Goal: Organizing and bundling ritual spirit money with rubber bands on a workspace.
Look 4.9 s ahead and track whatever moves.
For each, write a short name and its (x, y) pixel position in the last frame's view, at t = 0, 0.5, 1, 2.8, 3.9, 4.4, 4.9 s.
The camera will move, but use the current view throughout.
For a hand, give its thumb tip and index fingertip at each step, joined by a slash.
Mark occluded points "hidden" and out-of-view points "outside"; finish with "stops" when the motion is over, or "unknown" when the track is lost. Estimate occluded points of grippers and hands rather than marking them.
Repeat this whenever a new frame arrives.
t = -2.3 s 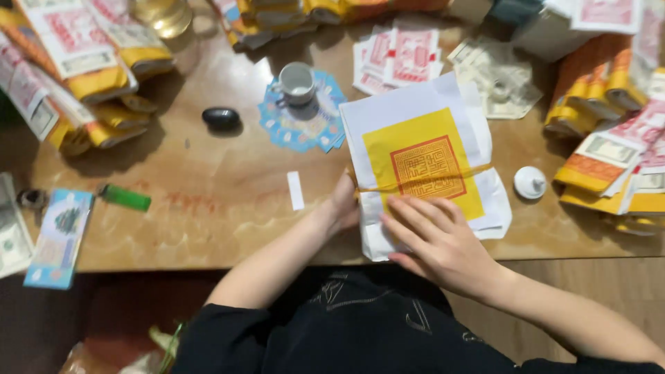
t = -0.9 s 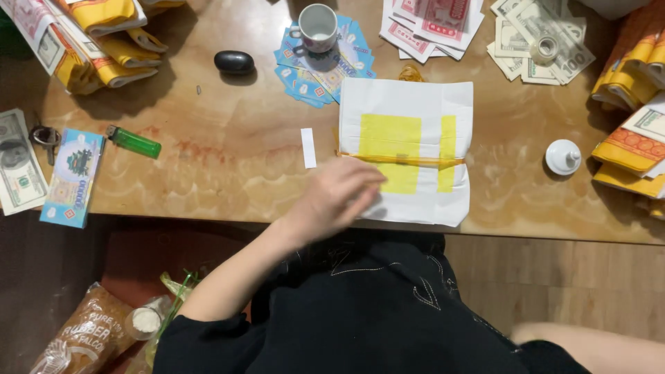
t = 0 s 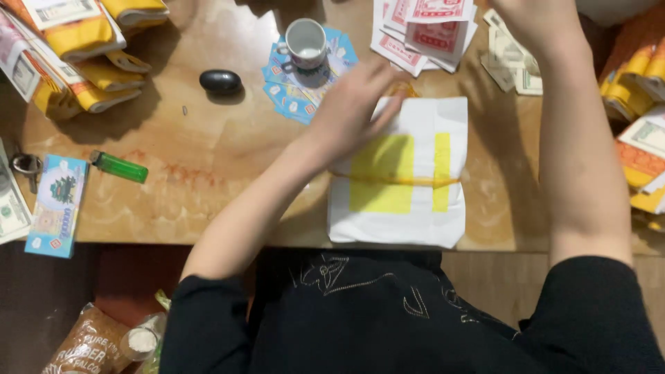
black oval earbud case: (219, 81) (219, 81) (219, 81) hidden (468, 11) stops
red and white spirit banknote: (441, 17) (447, 13) (442, 9) (443, 26) (452, 46) stops
left hand: (399, 102)/(405, 80) (423, 44)/(430, 28) (442, 59)/(440, 58) (422, 46)/(427, 36) unknown

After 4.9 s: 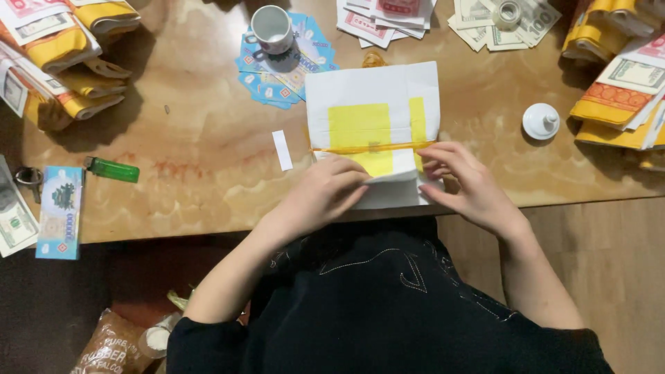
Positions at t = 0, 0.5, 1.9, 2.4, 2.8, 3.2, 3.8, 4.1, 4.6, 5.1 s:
green lighter: (112, 169) (112, 169) (112, 169) (112, 169) (112, 169) (112, 169) (112, 169) (112, 169) (112, 169) (100, 157)
sheaf of white and yellow joss paper: hidden (420, 166) (384, 129) (385, 128) (376, 129) (315, 121) (255, 69) (201, 144) (202, 153) (200, 157)
sheaf of white and yellow joss paper: hidden hidden hidden hidden hidden hidden (204, 163) (244, 200) stops
left hand: (363, 191)/(364, 183) (350, 240)/(353, 173) (376, 145)/(365, 83) (387, 147)/(365, 89) (373, 150)/(356, 91) (289, 142)/(267, 107) (152, 188)/(129, 163) (113, 171)/(141, 161) (120, 194)/(108, 178) unknown
right hand: (424, 188)/(420, 158) (432, 187)/(437, 158) (385, 168)/(390, 95) (380, 176)/(389, 97) (370, 175)/(377, 98) (327, 151)/(309, 90) (282, 84)/(258, 56) (230, 170)/(183, 175) (256, 178)/(204, 168) (274, 164)/(243, 153)

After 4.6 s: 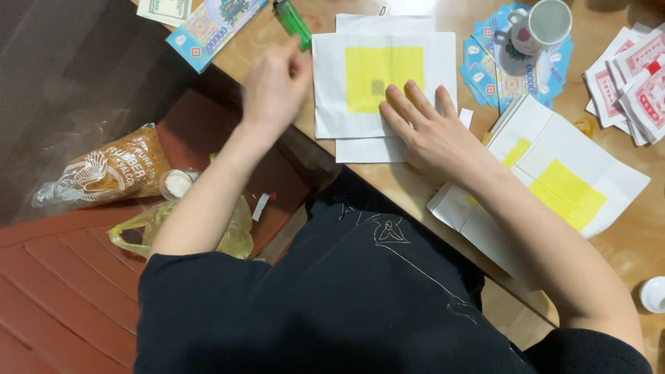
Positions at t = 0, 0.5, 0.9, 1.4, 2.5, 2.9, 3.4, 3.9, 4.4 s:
banded bundle of white and yellow joss paper: (545, 189) (545, 189) (545, 189) (545, 189) (566, 201) (600, 205) (626, 321) stops
green lighter: (293, 24) (304, 9) outside (398, 85) stops
sheaf of white and yellow joss paper: hidden hidden hidden hidden hidden (533, 251) (652, 331) (625, 210) outside
right hand: (414, 145)/(385, 101) (452, 152)/(440, 121) (439, 159)/(437, 122) (553, 192)/(562, 166) (566, 287)/(581, 269) (556, 318)/(556, 302) outside (648, 236)/(652, 204) (608, 244)/(651, 202)

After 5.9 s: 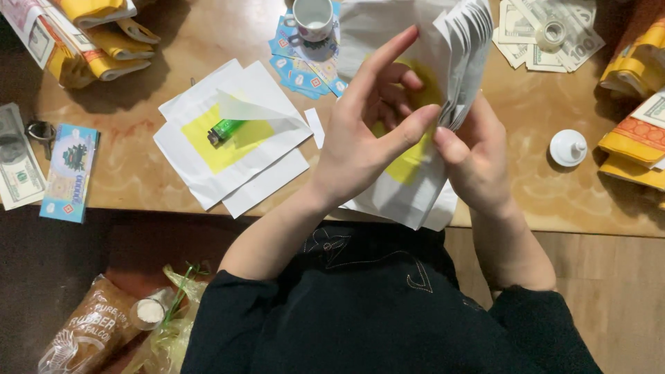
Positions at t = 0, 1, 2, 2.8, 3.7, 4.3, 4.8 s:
green lighter: (226, 130) (226, 130) (226, 130) (226, 130) (226, 130) (226, 130) (219, 110)
sheaf of white and yellow joss paper: (426, 109) (426, 107) (419, 109) (347, 108) (224, 122) (345, 121) (301, 139)
sheaf of white and yellow joss paper: hidden hidden hidden hidden hidden (140, 163) (125, 166)
left hand: (433, 123)/(406, 42) (441, 127)/(394, 38) (434, 127)/(398, 50) (370, 120)/(353, 64) (268, 131)/(264, 103) (139, 154)/(137, 133) (133, 158)/(127, 130)
right hand: (442, 133)/(438, 83) (429, 136)/(429, 88) (439, 124)/(430, 91) (391, 121)/(380, 74) (313, 137)/(298, 77) (367, 72)/(357, 70) (239, 110)/(220, 94)

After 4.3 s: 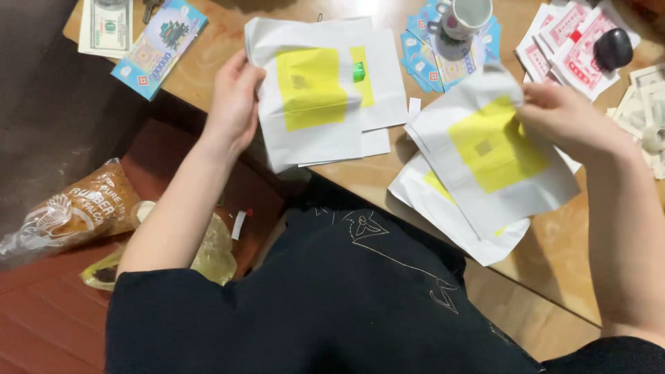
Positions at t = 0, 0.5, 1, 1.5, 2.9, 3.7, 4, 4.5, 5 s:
green lighter: (357, 72) (363, 68) (423, 25) (352, 71) (355, 73) (435, 7) (466, 3) (401, 49) (361, 60)
sheaf of white and yellow joss paper: (494, 149) (468, 149) (468, 149) (468, 149) (419, 157) (352, 88) (329, 65) (341, 87) (334, 91)
sheaf of white and yellow joss paper: (309, 89) (305, 93) (336, 78) (351, 151) stops
left hand: (262, 68)/(268, 47) (257, 70)/(263, 39) (288, 54)/(285, 29) (294, 61)/(278, 20) (373, 151)/(384, 123) unknown
right hand: (521, 111)/(506, 102) (377, 79)/(370, 53) (445, 47)/(451, 27) (381, 83)/(380, 59) (434, 143)/(427, 133) (439, 27)/(445, 8) (471, 23)/(481, 7) (409, 63)/(412, 46) (371, 77)/(373, 60)

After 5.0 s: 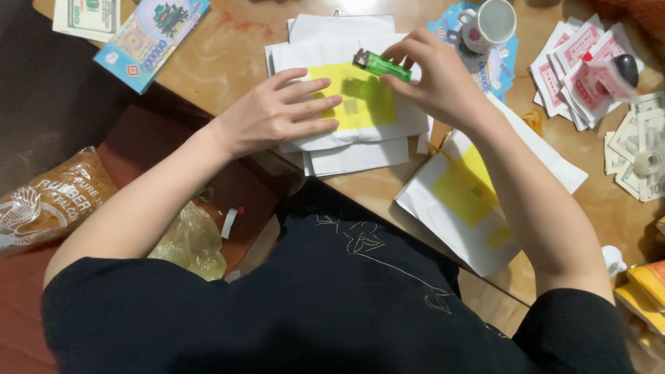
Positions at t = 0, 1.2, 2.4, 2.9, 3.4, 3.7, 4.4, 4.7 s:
banded bundle of white and yellow joss paper: (478, 189) (540, 212) (578, 263) stops
green lighter: (382, 66) (403, 103) stops
sheaf of white and yellow joss paper: (351, 98) (390, 119) stops
sheaf of white and yellow joss paper: hidden hidden (551, 227) (594, 229) (622, 233) (620, 232) (586, 213) (595, 204)
left hand: (315, 125)/(339, 118) (467, 242)/(467, 234) (539, 223)/(541, 204) (601, 239)/(614, 170) (613, 259)/(636, 172) (612, 259)/(637, 170) (571, 236)/(605, 167) (546, 214)/(601, 164)
right hand: (385, 82)/(388, 64) (527, 261)/(520, 252) (620, 226)/(642, 203) (555, 254)/(648, 203) (597, 280)/outside (586, 274)/outside (562, 249)/(647, 200) (574, 256)/(620, 198)

